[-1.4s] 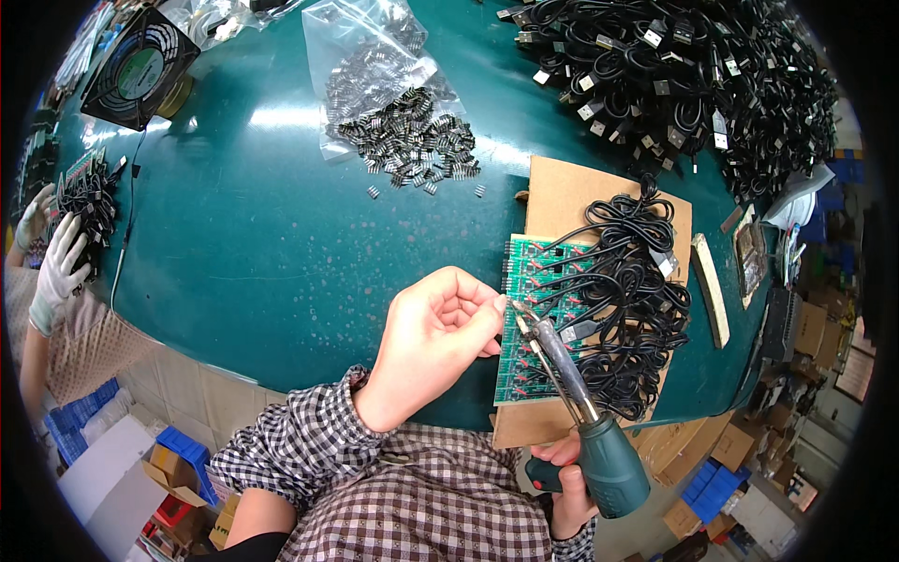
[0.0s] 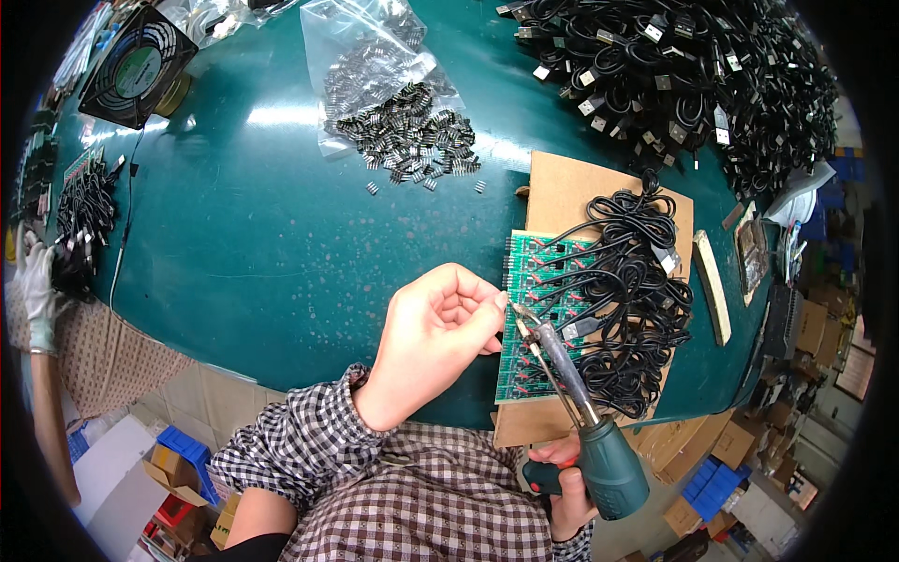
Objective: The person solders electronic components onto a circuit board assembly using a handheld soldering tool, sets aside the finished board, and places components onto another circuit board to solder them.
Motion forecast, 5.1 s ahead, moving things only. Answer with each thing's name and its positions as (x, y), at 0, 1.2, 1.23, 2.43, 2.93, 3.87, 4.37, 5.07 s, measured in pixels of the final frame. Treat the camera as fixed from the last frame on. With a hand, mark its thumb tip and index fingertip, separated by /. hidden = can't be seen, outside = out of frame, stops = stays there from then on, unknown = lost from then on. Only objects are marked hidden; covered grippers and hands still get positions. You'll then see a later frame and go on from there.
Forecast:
green soldering gun: (600, 438) (653, 423) (654, 424) (651, 398) (650, 412) (608, 449) (602, 447) (597, 442)
small black pin connector: (372, 187) hidden hidden (561, 425) (497, 340) (505, 314) stops
left hand: (504, 302)/(497, 303) (371, 199)/(356, 183) (373, 199)/(358, 183) (539, 434)/(553, 415) (481, 345)/(485, 341) (501, 315)/(494, 318) (498, 313)/(493, 317) unknown
right hand: (568, 470)/(558, 455) (633, 464)/(621, 414) (632, 466)/(620, 416) (553, 427)/(604, 397) (585, 438)/(607, 408) (579, 481)/(573, 444) (572, 477)/(564, 448) (563, 472)/(558, 454)

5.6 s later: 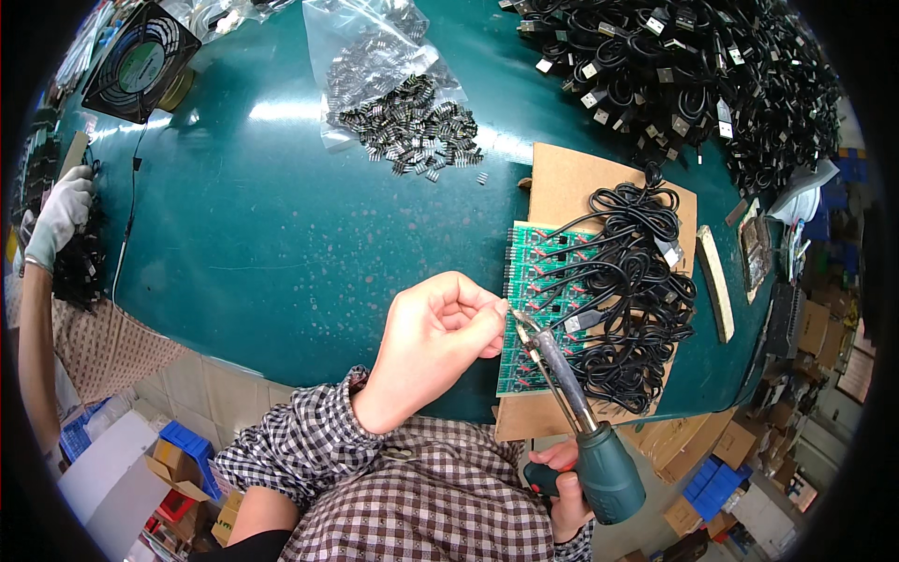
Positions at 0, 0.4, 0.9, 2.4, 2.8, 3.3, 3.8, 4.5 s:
green soldering gun: (597, 443) (604, 446) (597, 444) (600, 446) (609, 447) (677, 399) (674, 399) (666, 388)
right hand: (563, 476)/(555, 461) (570, 475)/(559, 458) (564, 476)/(556, 459) (569, 476)/(556, 468) (581, 479)/(565, 465) (661, 445)/(640, 399) (657, 444)/(644, 399) (594, 433)/(623, 378)

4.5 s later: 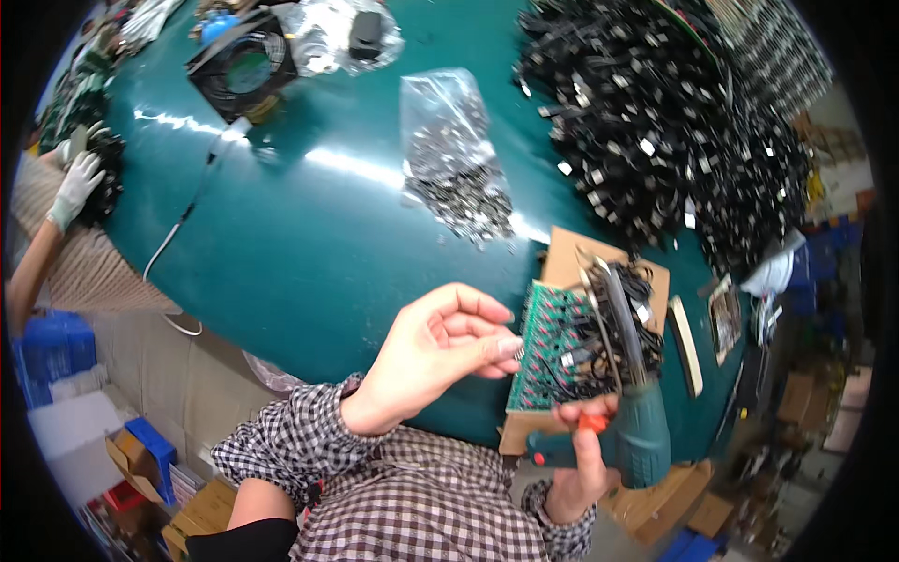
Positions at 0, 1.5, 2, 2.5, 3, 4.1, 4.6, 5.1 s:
green soldering gun: (638, 400) (625, 448) (600, 471) (586, 473) (582, 470) (578, 473) (585, 475) (579, 470)
left hand: (504, 338)/(498, 314) (511, 357)/(506, 361) stops
right hand: (584, 433)/(604, 397) (575, 462)/(589, 449) (574, 491)/(572, 467) (561, 494)/(553, 475) (554, 492)/(545, 486) (551, 494)/(537, 493) (559, 494)/(546, 484) (555, 493)/(539, 490)

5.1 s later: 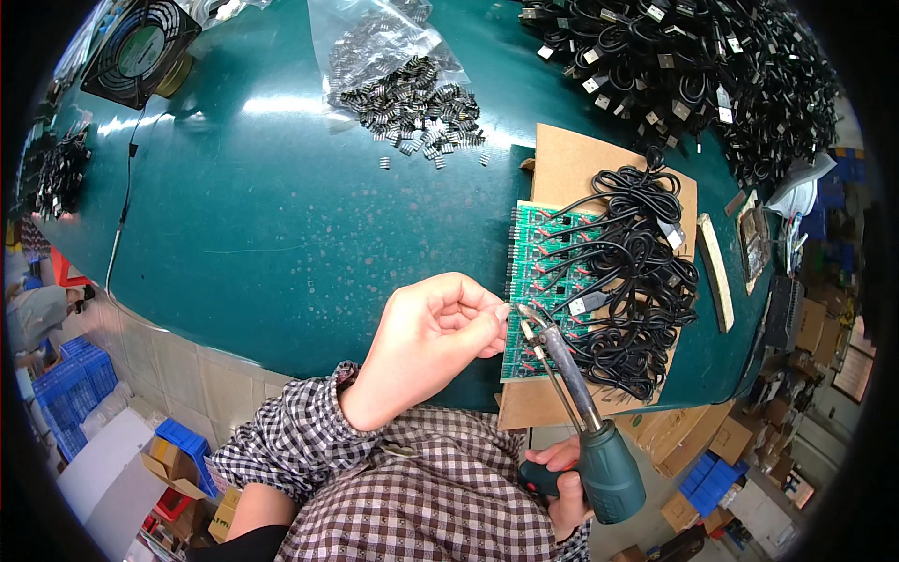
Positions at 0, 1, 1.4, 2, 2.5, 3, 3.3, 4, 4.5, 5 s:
green soldering gun: (598, 441) (604, 448) (635, 441) (646, 423) (643, 399) (643, 409) (633, 405) (625, 441) (604, 449) (598, 449)
small black pin connector: (385, 163) (385, 163) (385, 163) (478, 295) (559, 414) (557, 424) (545, 419) (505, 324) stops
left hand: (501, 310)/(500, 314) (500, 313)/(500, 314) (481, 304)/(481, 302) (372, 186)/(362, 182) (532, 415)/(533, 393) (533, 430)/(543, 409) (518, 431)/(528, 415) (500, 325)/(497, 326) unknown
right hand: (569, 475)/(552, 463) (574, 478)/(554, 467) (604, 478)/(591, 444) (617, 463)/(608, 415) (549, 422)/(581, 401) (549, 424)/(579, 410) (540, 424)/(569, 408) (591, 474)/(580, 433) (575, 483)/(566, 451) (568, 483)/(557, 460)

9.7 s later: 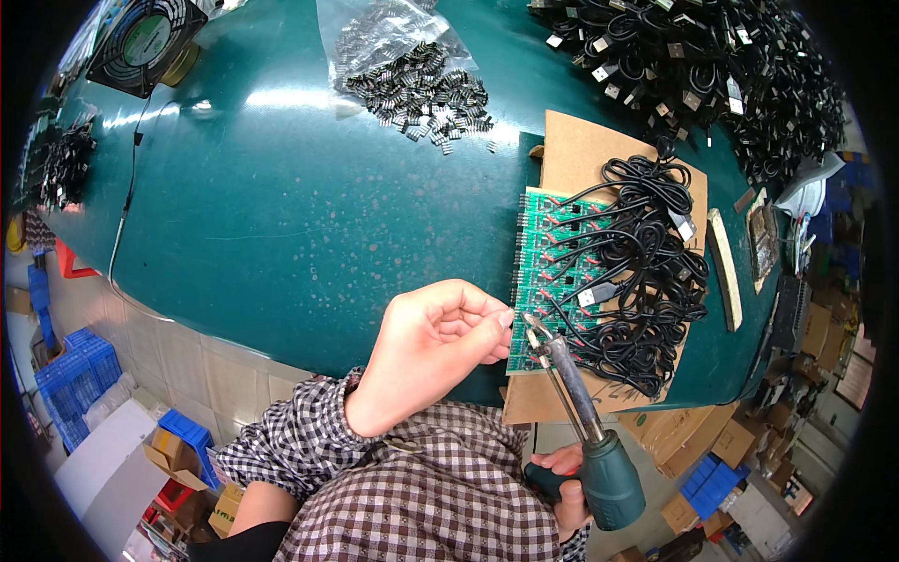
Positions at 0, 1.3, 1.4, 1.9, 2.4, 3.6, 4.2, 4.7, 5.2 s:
green soldering gun: (601, 451) (609, 453) (617, 454) (676, 399) (671, 370) (658, 384) (653, 398) (652, 378) (643, 383)
right hand: (569, 481)/(563, 463) (580, 484)/(567, 466) (588, 486)/(575, 459) (650, 428)/(638, 377) (644, 411)/(630, 371) (555, 418)/(602, 388) (546, 413)/(588, 395) (555, 403)/(583, 389) (550, 400)/(571, 395)

